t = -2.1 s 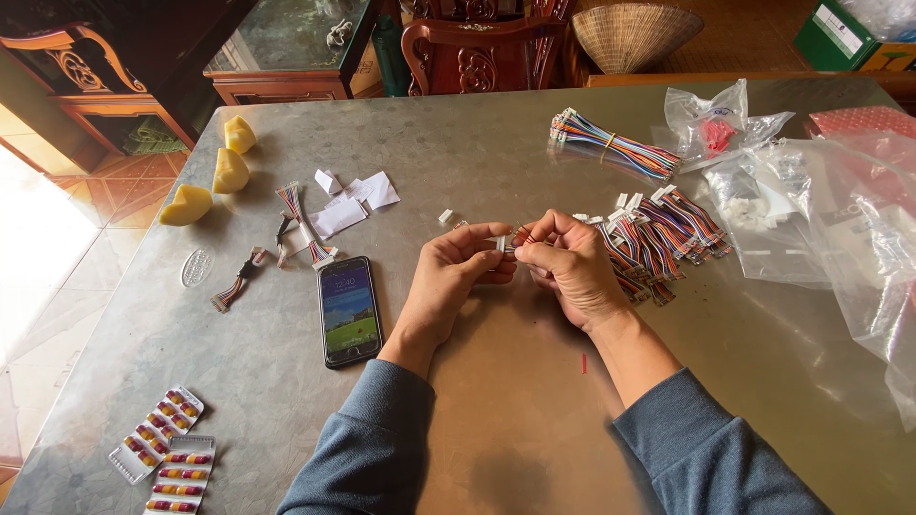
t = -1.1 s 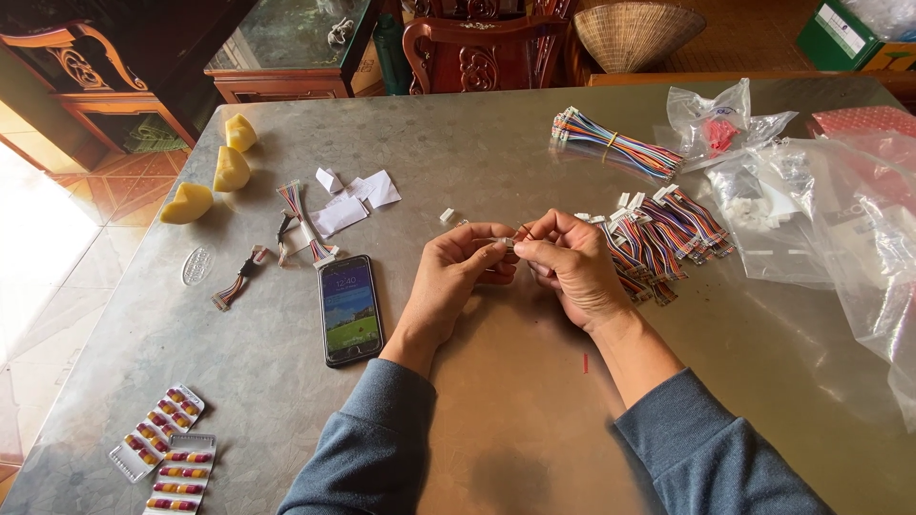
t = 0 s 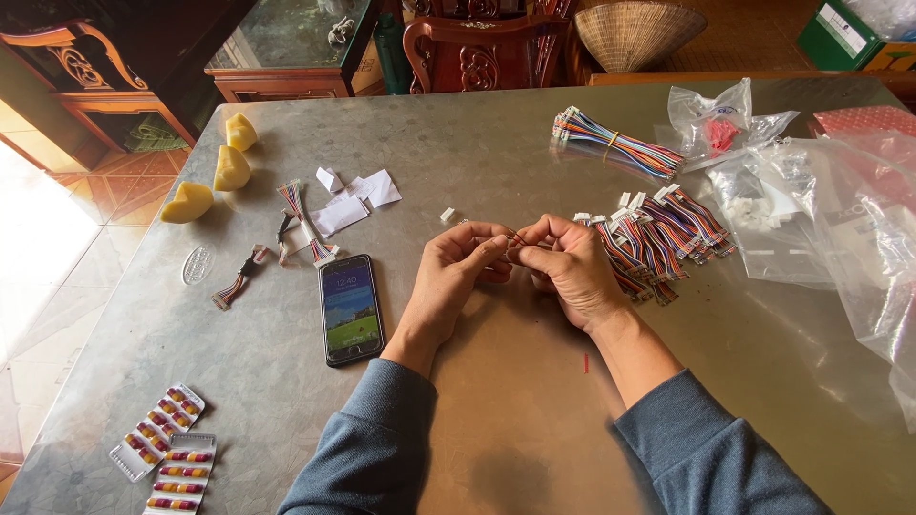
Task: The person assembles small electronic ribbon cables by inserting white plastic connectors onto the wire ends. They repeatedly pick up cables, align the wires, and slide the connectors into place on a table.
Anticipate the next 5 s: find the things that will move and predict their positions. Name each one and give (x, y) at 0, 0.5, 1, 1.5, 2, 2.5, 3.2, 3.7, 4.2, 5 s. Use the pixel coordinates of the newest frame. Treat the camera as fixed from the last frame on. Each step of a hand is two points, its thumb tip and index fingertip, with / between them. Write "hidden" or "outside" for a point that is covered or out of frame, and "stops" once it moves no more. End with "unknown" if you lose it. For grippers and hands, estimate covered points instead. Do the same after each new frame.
right hand: (510, 256)/(518, 251) (520, 245)/(526, 243) (518, 250)/(528, 247) (515, 255)/(525, 252) (515, 254)/(522, 251) (524, 245)/(525, 242) (521, 244)/(518, 246) stops

